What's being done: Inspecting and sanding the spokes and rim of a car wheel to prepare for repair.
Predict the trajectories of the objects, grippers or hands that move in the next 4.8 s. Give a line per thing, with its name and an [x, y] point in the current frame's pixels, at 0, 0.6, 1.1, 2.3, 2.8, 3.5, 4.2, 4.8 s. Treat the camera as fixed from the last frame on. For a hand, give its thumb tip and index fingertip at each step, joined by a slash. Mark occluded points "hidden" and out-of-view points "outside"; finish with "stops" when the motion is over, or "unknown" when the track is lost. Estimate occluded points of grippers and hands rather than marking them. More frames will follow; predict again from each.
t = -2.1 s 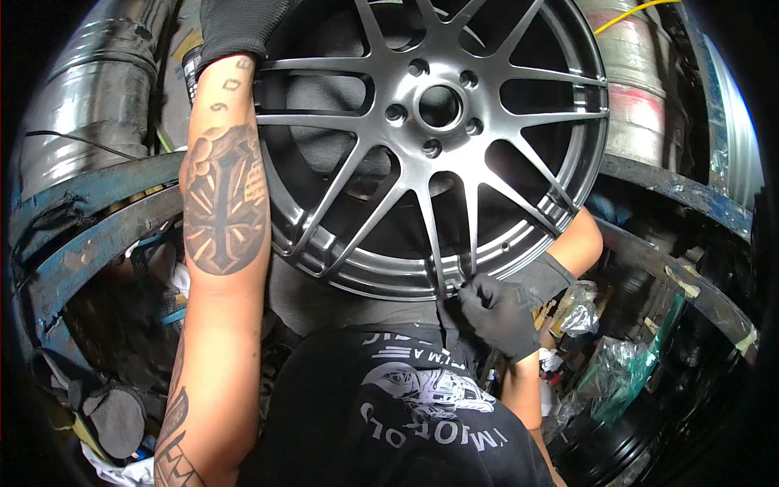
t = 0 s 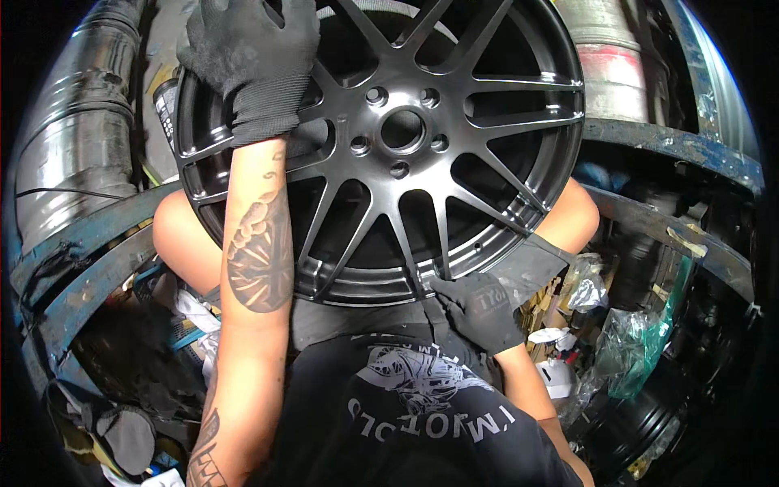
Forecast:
small folded piece of grey sandpaper: [430, 282] [433, 279] [426, 277] [436, 254] [449, 244] [451, 262] [426, 248] [393, 249]
left hand: outside outside [382, 35]/[388, 1] [435, 256]/[427, 256] [449, 262]/[437, 239] [457, 293]/[456, 238] [260, 335]/[265, 333] [286, 347]/[288, 346]
right hand: [445, 300]/[436, 282] [448, 296]/[436, 275] [447, 294]/[431, 279] [444, 262]/[447, 245] [452, 241]/[450, 233] [456, 238]/[435, 244] [430, 260]/[428, 251] [402, 258]/[400, 250]

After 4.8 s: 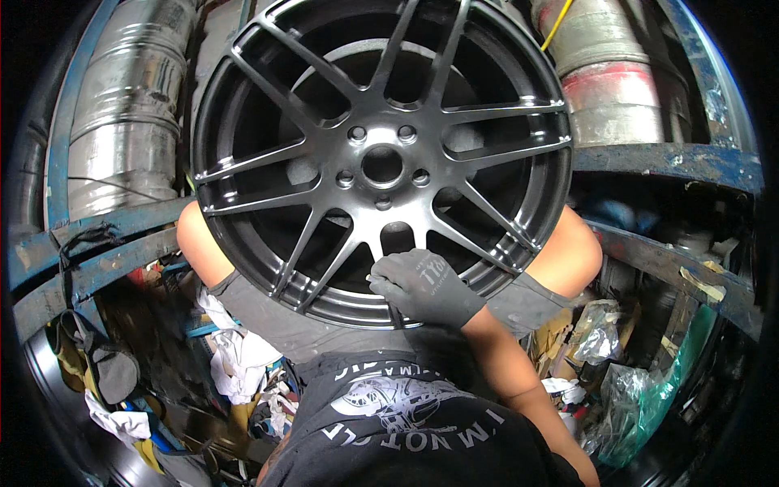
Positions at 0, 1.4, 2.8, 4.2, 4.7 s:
small folded piece of grey sandpaper: [370, 279] [394, 257] hidden [404, 367] [368, 361]
left hand: [285, 360]/[288, 359] [311, 337]/[312, 334] [363, 363]/[359, 350] [399, 344]/[401, 330] [437, 256]/[446, 243]
right hand: [377, 288]/[379, 280] [395, 264]/[394, 267] [448, 389]/[435, 380] [406, 373]/[399, 370] [365, 363]/[368, 374]

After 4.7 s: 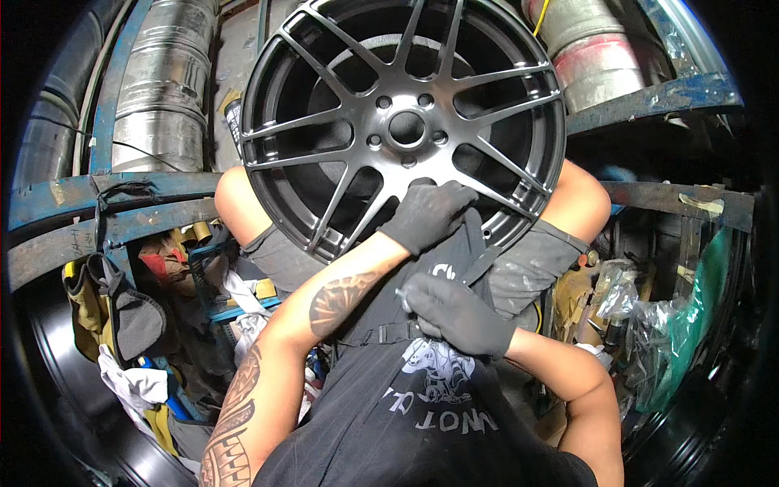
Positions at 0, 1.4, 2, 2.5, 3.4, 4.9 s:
small folded piece of grey sandpaper: [404, 300] hidden hidden [458, 262] [502, 273] [468, 227]
left hand: [461, 214]/[467, 200] [333, 354]/[332, 363] [316, 384]/[321, 367] [379, 317]/[378, 297] [434, 309]/[439, 302] [465, 226]/[456, 228]
right hand: [402, 298]/[403, 316] [381, 278]/[378, 273] [363, 305]/[350, 296] [470, 255]/[454, 258] [500, 283]/[499, 280] [472, 242]/[475, 232]

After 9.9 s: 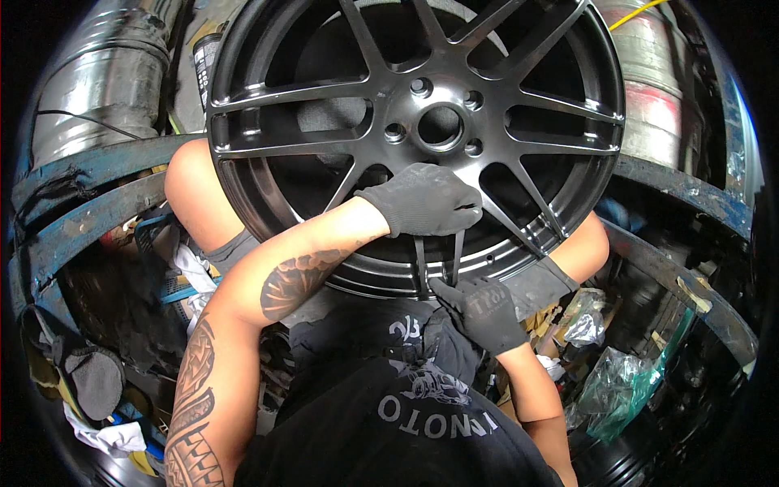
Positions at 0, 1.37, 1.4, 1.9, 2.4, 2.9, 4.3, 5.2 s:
small folded piece of grey sandpaper: [431, 281] hidden hidden [441, 284] [441, 284] hidden hidden [475, 284]
right hand: [455, 302]/[436, 283] [447, 308]/[444, 286] [447, 307]/[445, 285] [445, 297]/[445, 286] [448, 302]/[446, 285] [444, 302]/[440, 284] [442, 302]/[437, 282] [477, 303]/[469, 284]

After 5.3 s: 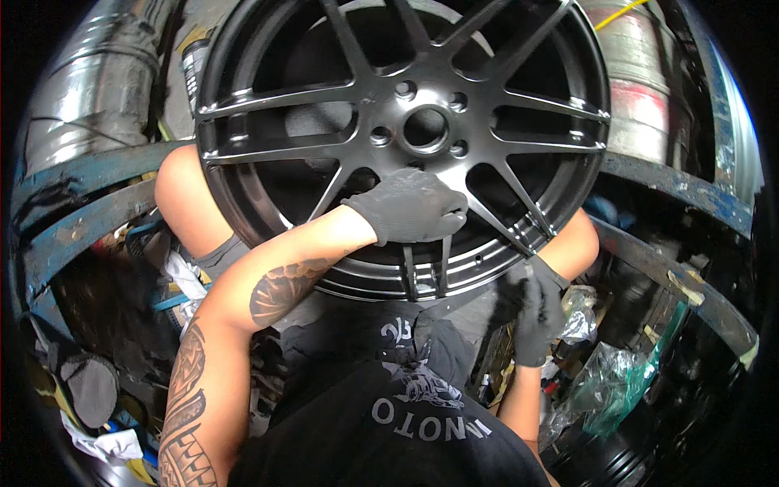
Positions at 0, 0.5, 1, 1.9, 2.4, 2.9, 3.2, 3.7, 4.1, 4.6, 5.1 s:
small folded piece of grey sandpaper: [526, 270] hidden hidden hidden [449, 279] [467, 288] [451, 287] [423, 285] stops
left hand: [456, 220]/[449, 214] [467, 363]/[468, 350] [453, 366]/[456, 355] [404, 71]/[410, 66] [419, 332]/[410, 316] [463, 393]/[465, 384] [471, 300]/[476, 300] [444, 140]/[457, 147] [448, 151]/[459, 147] [447, 171]/[449, 161] [452, 179]/[454, 163]
right hand: [531, 281]/[531, 267] [519, 316]/[515, 312] [506, 325]/[502, 318] [442, 306]/[434, 287] [461, 279]/[454, 267] [481, 291]/[472, 277] [439, 293]/[435, 278] [437, 305]/[428, 286] [441, 299]/[428, 284] [441, 300]/[422, 281] [440, 299]/[436, 286]

